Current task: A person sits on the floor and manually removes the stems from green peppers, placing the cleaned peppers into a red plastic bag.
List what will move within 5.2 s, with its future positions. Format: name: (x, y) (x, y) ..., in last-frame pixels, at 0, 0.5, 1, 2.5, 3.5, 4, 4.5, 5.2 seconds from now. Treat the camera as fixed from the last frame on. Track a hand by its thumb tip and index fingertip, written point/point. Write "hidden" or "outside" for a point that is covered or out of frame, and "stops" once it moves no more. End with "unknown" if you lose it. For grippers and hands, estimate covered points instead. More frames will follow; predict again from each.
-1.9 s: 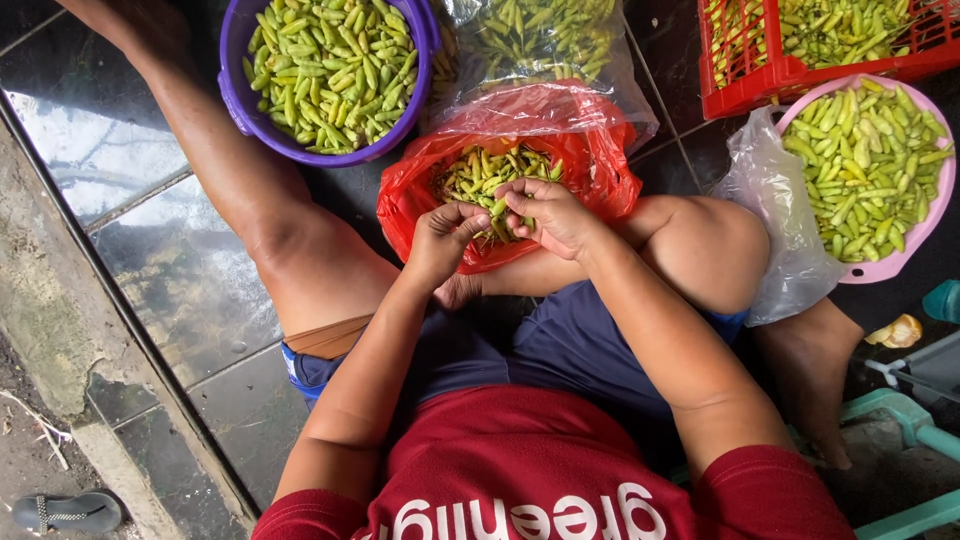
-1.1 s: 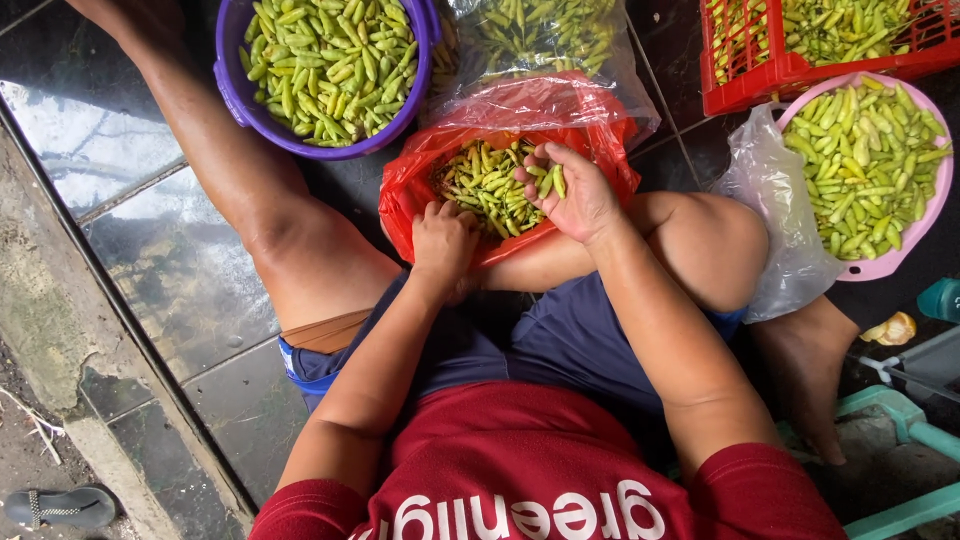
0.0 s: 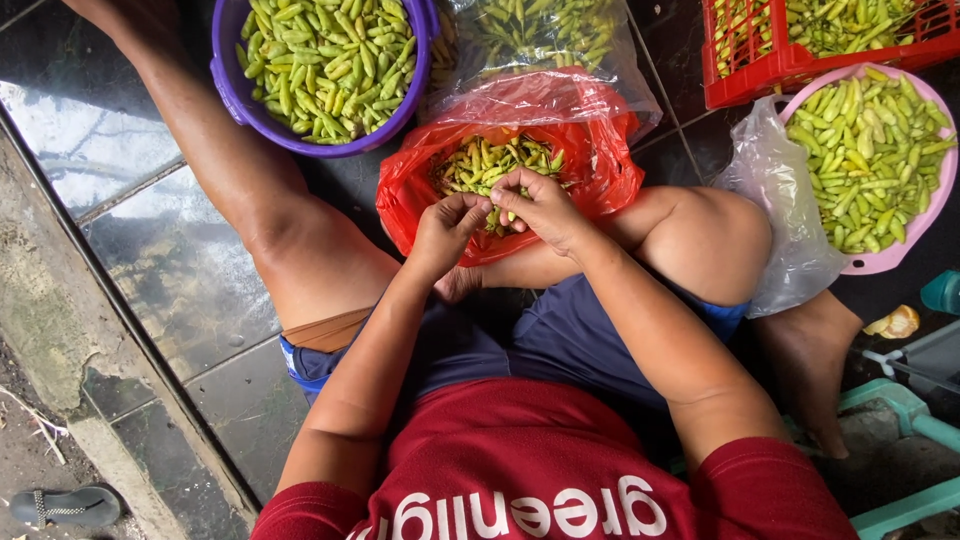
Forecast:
handful of green peppers: (510, 207) (523, 198) (536, 191) (543, 184) (522, 194) (517, 206) (550, 171) (518, 198)
left hand: (490, 208)/(490, 209) (484, 202)/(487, 202) (499, 229)/(488, 228) (489, 216)/(490, 209) (489, 189)/(488, 207) (483, 187)/(488, 208) (498, 223)/(493, 220) (501, 200)/(495, 197)
right hand: (496, 193)/(495, 190) (512, 175)/(506, 174) (524, 160)/(522, 163) (539, 156)/(531, 158) (495, 201)/(496, 185) (500, 192)/(498, 186) (552, 145)/(537, 142) (508, 171)/(504, 175)

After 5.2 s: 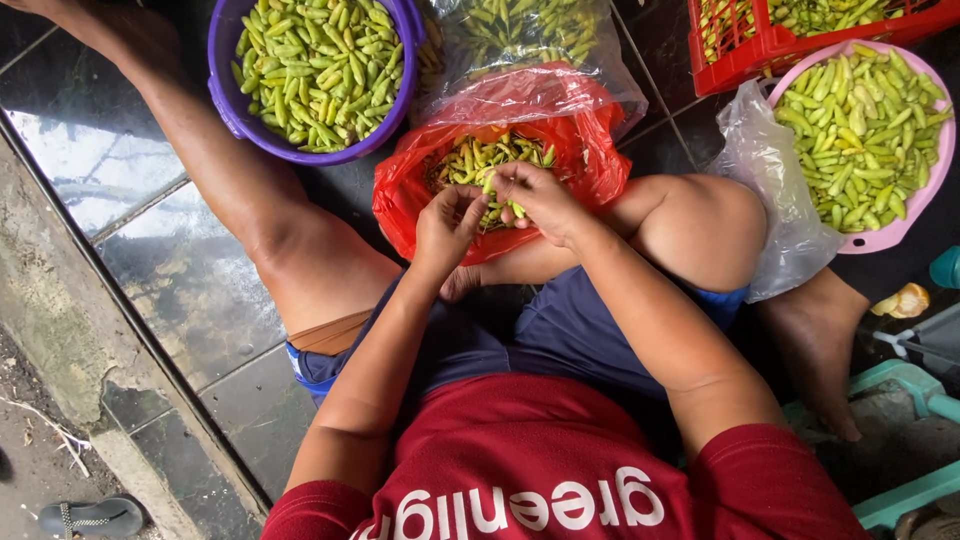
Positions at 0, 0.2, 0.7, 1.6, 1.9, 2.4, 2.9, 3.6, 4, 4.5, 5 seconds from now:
handful of green peppers: (507, 198) (519, 189) (533, 182) (512, 188) (510, 190) (506, 197) (540, 157) (545, 137) (550, 128) (523, 186) (504, 194)
left hand: (490, 201)/(485, 198) (477, 188)/(476, 184) (476, 189)/(465, 175) (484, 194)/(479, 192) (479, 190)/(480, 190) (477, 191)/(478, 188) (472, 172)/(465, 170) (453, 130)/(445, 127) (476, 166)/(475, 164) (471, 175)/(468, 170) (475, 167)/(478, 181)
right hand: (495, 172)/(492, 176) (508, 157)/(506, 163) (521, 156)/(521, 150) (495, 167)/(497, 167) (497, 165)/(497, 172) (494, 159)/(500, 176) (517, 160)/(516, 155) (528, 151)/(523, 128) (525, 131)/(523, 108) (513, 151)/(513, 155) (488, 180)/(490, 172)

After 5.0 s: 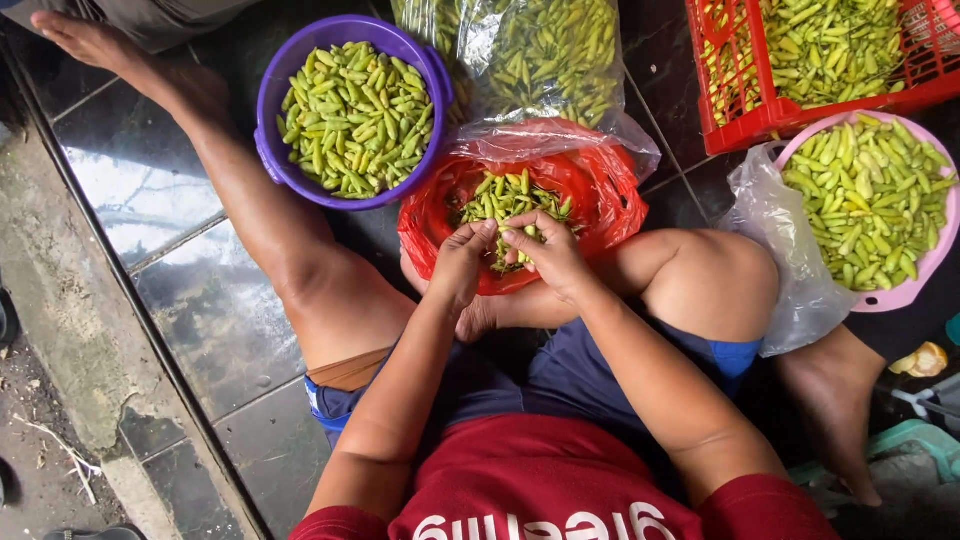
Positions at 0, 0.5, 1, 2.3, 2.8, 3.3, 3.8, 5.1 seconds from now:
handful of green peppers: (521, 245) (523, 252) (536, 241) (520, 242) (522, 249) (552, 229) (542, 235) (530, 248)
left hand: (493, 219)/(496, 232) (492, 221)/(496, 233) (487, 224)/(490, 233) (485, 206)/(494, 221) (488, 216)/(501, 230) (458, 218)/(461, 214) (473, 229)/(468, 220) (507, 253)/(502, 261)
right hand: (506, 232)/(508, 224) (508, 224)/(511, 231) (529, 205)/(525, 220) (501, 227)/(503, 220) (508, 219)/(508, 223) (550, 196)/(551, 198) (530, 205)/(535, 206) (516, 214)/(518, 222)

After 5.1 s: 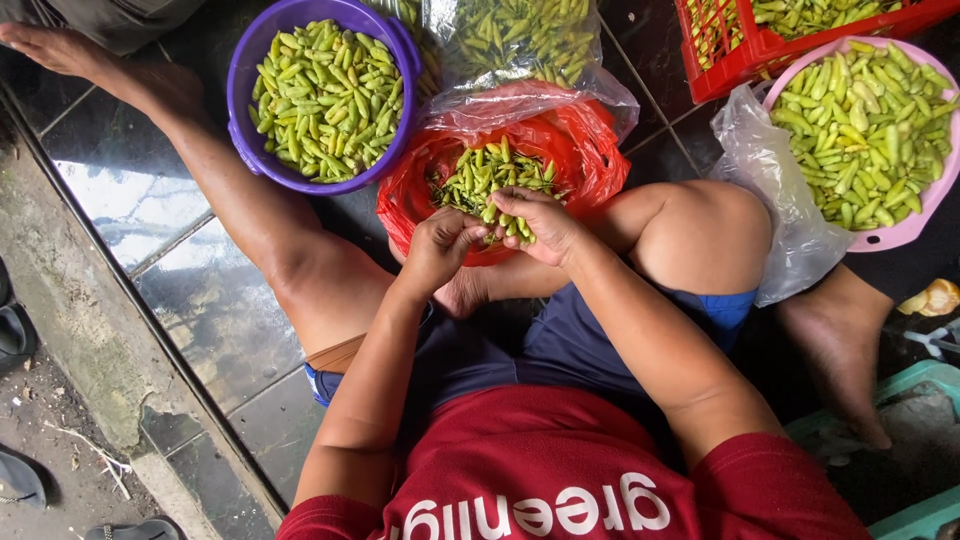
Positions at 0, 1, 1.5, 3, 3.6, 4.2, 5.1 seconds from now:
handful of green peppers: (511, 224) (526, 211) (508, 221) (525, 206) (511, 220) (527, 205) (522, 222)
left hand: (486, 231)/(482, 240) (446, 210)/(439, 208) (469, 218)/(473, 224) (449, 192)/(440, 191) (479, 219)/(473, 220) (441, 198)/(437, 196) (455, 204)/(447, 198)
right hand: (493, 190)/(497, 197) (514, 172)/(515, 178) (483, 206)/(482, 197) (518, 167)/(510, 176) (488, 195)/(491, 195) (516, 164)/(516, 174) (499, 196)/(504, 191)

